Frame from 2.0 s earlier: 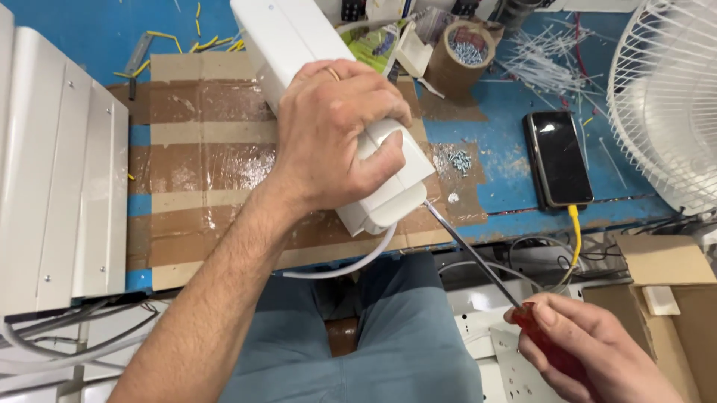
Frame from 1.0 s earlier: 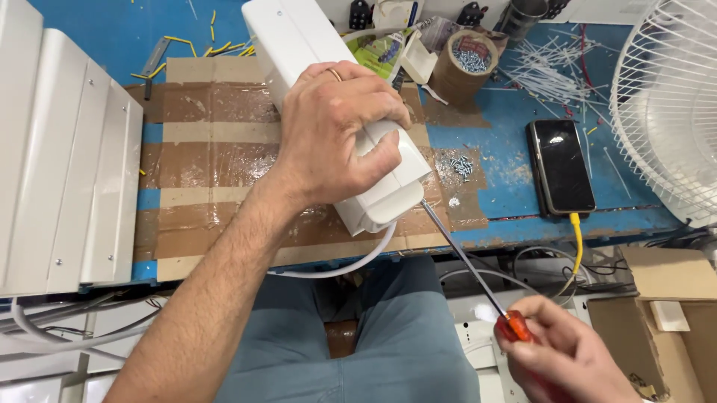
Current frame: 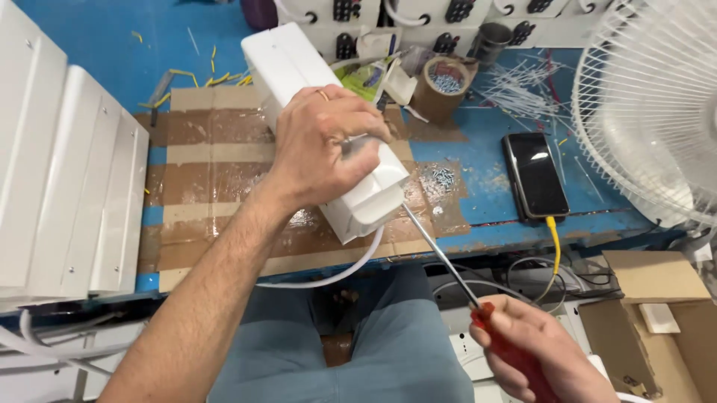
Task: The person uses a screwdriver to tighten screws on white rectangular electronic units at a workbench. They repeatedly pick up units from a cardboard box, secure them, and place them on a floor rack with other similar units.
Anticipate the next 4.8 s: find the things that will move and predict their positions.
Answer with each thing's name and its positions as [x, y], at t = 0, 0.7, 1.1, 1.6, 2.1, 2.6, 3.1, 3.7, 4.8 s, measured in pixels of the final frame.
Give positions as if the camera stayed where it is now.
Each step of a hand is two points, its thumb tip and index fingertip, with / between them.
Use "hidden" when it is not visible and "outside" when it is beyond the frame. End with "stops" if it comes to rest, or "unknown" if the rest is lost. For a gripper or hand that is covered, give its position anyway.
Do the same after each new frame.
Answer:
red-handled screwdriver: [475, 305] [418, 336] [409, 327] [422, 318] [422, 320] [449, 349] [505, 193] [479, 178] hidden
white electronic unit with cable: [323, 132] [322, 131] [322, 130] [329, 128] [327, 136] [317, 134] [319, 131] [320, 133] [327, 201]
left hand: [370, 145]/[379, 142] [370, 130]/[367, 134] [368, 133]/[364, 135] [366, 133]/[364, 139] [365, 140]/[362, 142] [367, 136]/[376, 140] [366, 126]/[379, 134] [364, 133]/[373, 137] outside
right hand: [502, 311]/[481, 322] [431, 355]/[437, 330] [427, 353]/[442, 331] [457, 329]/[439, 339] [454, 341]/[451, 328] [467, 345]/[459, 343] [490, 214]/[511, 203] [392, 197]/[366, 225] [287, 195]/[293, 161]

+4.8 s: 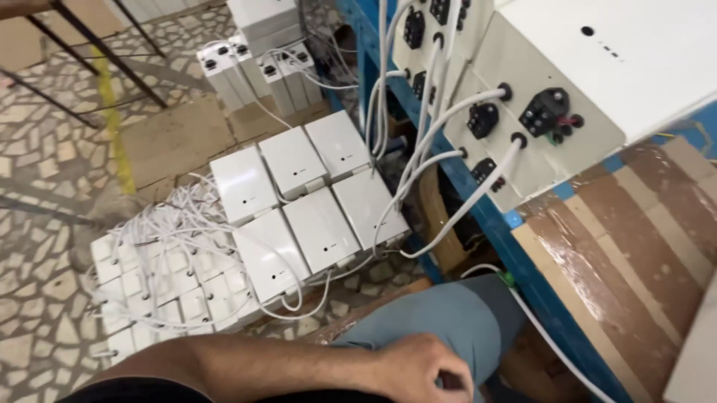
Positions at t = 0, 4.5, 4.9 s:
left hand: outside [262, 254]/[234, 243] [232, 381]/[243, 374]
right hand: [684, 316]/[710, 298] [368, 349]/[358, 344] [306, 362]/[304, 346]

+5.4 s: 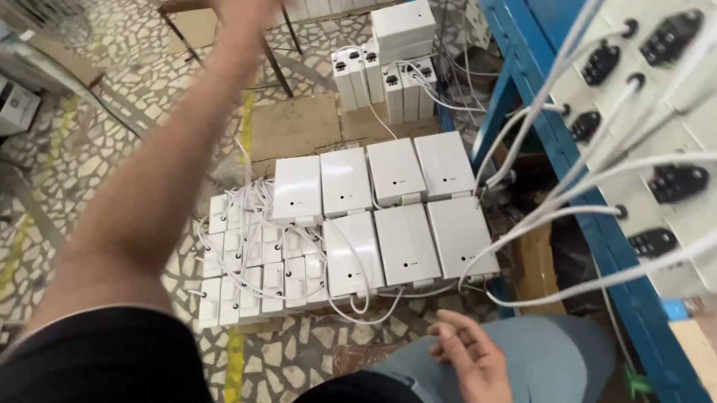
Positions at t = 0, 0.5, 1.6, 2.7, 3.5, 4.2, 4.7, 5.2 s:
left hand: [281, 12]/[284, 2] outside outside/[530, 402] outside outside outside outside outside
right hand: [445, 331]/[442, 316] outside outside unknown

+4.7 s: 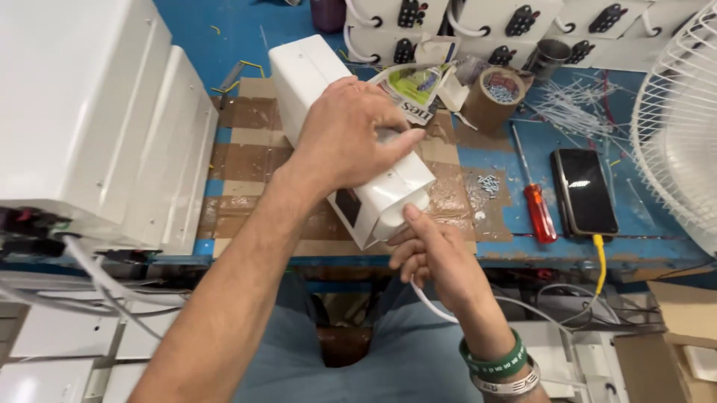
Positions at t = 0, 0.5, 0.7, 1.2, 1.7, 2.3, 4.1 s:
red-handled screwdriver: [531, 186] [531, 186] [531, 186] [531, 186] [524, 187] [456, 346] [473, 322]
white electronic unit with black label and cable: [350, 140] [346, 141] [346, 139] [348, 140] [340, 142] [331, 147] [361, 144]
left hand: [416, 131]/[404, 120] [409, 136]/[394, 134] [411, 136]/[395, 134] [412, 134]/[395, 133] [404, 133]/[389, 131] [400, 136]/[383, 139] [350, 51]/[333, 49]
right hand: [415, 212]/[392, 244] [407, 209]/[387, 233] [408, 208]/[387, 230] [411, 206]/[387, 235] [516, 201]/[534, 192] [469, 378]/[474, 355] [506, 344]/[479, 349]

